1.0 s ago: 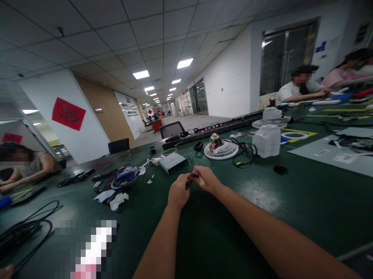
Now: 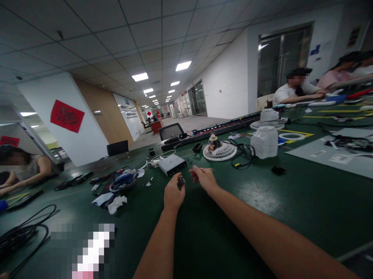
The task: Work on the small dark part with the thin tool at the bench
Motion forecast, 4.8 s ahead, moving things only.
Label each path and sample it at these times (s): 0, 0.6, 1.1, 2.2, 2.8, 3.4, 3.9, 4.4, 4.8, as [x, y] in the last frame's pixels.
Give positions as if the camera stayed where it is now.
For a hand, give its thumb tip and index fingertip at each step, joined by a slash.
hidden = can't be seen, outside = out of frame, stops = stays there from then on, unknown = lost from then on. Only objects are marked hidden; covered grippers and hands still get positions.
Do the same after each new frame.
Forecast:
thin red and tan tool: [202, 171] [194, 177] [194, 171] [194, 171] [195, 171] [196, 173] [194, 180] [196, 173] [196, 172]
left hand: [183, 184]/[182, 173] [184, 184]/[183, 173] [185, 186]/[186, 174] [186, 187]/[186, 173] [186, 187]/[186, 173] [185, 186]/[185, 173] [184, 187]/[184, 174] [185, 188]/[186, 174] [187, 188]/[189, 175]
right hand: [193, 166]/[191, 173] [185, 179]/[186, 178] [186, 175]/[187, 178] [187, 175]/[189, 181] [187, 174]/[188, 180] [187, 176]/[184, 180] [185, 181]/[183, 182] [187, 177]/[187, 183] [188, 174]/[189, 182]

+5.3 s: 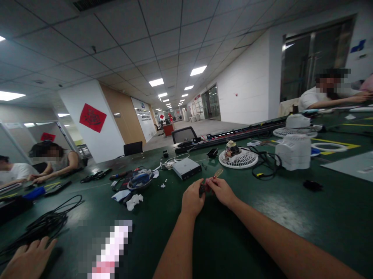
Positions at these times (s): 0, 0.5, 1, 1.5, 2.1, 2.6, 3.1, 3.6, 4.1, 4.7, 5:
small dark part: [202, 188] [203, 188] [204, 189] [201, 189] [195, 188] [196, 189] [199, 188] [201, 189] [202, 191] [198, 189] [198, 188]
thin red and tan tool: [214, 177] [215, 178] [213, 178] [211, 176] [209, 182] [209, 188] [211, 181] [213, 181] [212, 182] [224, 177] [221, 178]
left hand: [202, 192]/[204, 179] [203, 192]/[204, 179] [204, 194]/[206, 180] [201, 192]/[203, 179] [196, 191]/[195, 179] [197, 193]/[196, 180] [200, 191]/[200, 179] [203, 192]/[203, 179] [204, 194]/[206, 180] [200, 192]/[199, 177] [199, 191]/[198, 177]
right hand: [205, 179]/[205, 187] [206, 179]/[205, 187] [205, 179]/[205, 187] [204, 179]/[205, 188] [209, 179]/[206, 181] [210, 189]/[208, 186] [203, 185]/[213, 181] [204, 185]/[214, 182] [205, 188]/[214, 184] [217, 167]/[209, 179] [210, 172]/[209, 173]

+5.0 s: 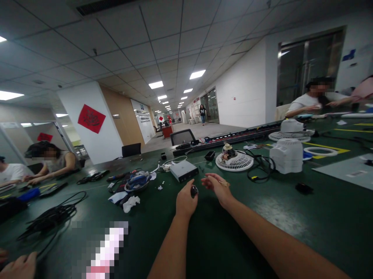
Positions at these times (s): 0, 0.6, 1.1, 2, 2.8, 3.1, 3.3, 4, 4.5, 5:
thin red and tan tool: [217, 181] [209, 180] stops
left hand: [195, 194]/[194, 179] [197, 193]/[196, 180] [197, 195]/[197, 181] [198, 195]/[198, 181] [198, 194]/[198, 182] [201, 195]/[203, 188] [201, 195]/[203, 186] [201, 196]/[203, 192] [200, 196]/[201, 190] [200, 195]/[202, 188]
right hand: [206, 175]/[205, 176] [199, 182]/[199, 189] [198, 186]/[198, 190] stops

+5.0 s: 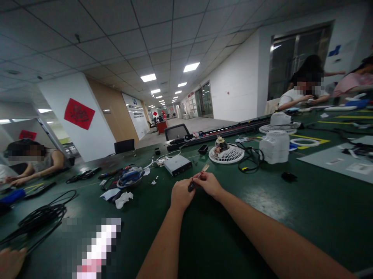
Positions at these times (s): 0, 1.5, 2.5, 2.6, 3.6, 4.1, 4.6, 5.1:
right hand: [192, 180]/[191, 180] [192, 180]/[191, 181] [192, 182]/[190, 183] [192, 182]/[190, 183] [192, 178]/[191, 181] [193, 178]/[191, 181] [194, 175]/[194, 181] [196, 172]/[194, 178]

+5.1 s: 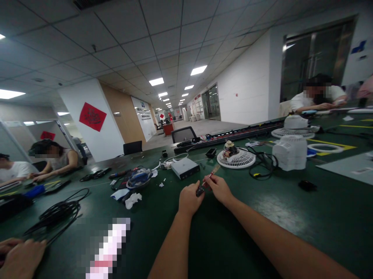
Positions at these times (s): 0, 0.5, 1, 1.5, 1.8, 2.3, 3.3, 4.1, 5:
thin red and tan tool: [212, 175] [211, 176] [210, 176] [205, 177] [207, 176] [206, 178] [209, 183] [206, 178] [211, 176]

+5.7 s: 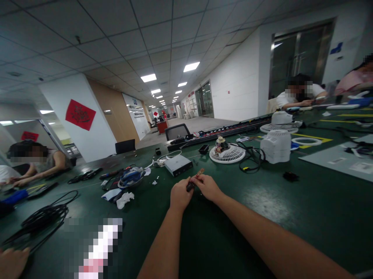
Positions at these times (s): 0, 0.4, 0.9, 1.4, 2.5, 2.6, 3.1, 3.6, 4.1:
thin red and tan tool: [198, 175] [202, 172] [200, 183] [202, 181] [202, 183] [200, 179] stops
right hand: [192, 179]/[189, 183] [195, 173]/[193, 179] [196, 182]/[202, 188] [204, 189]/[204, 184] [196, 184]/[201, 183] [197, 184]/[201, 183] [196, 186]/[201, 183] [197, 179]/[199, 181] [195, 179]/[195, 178]

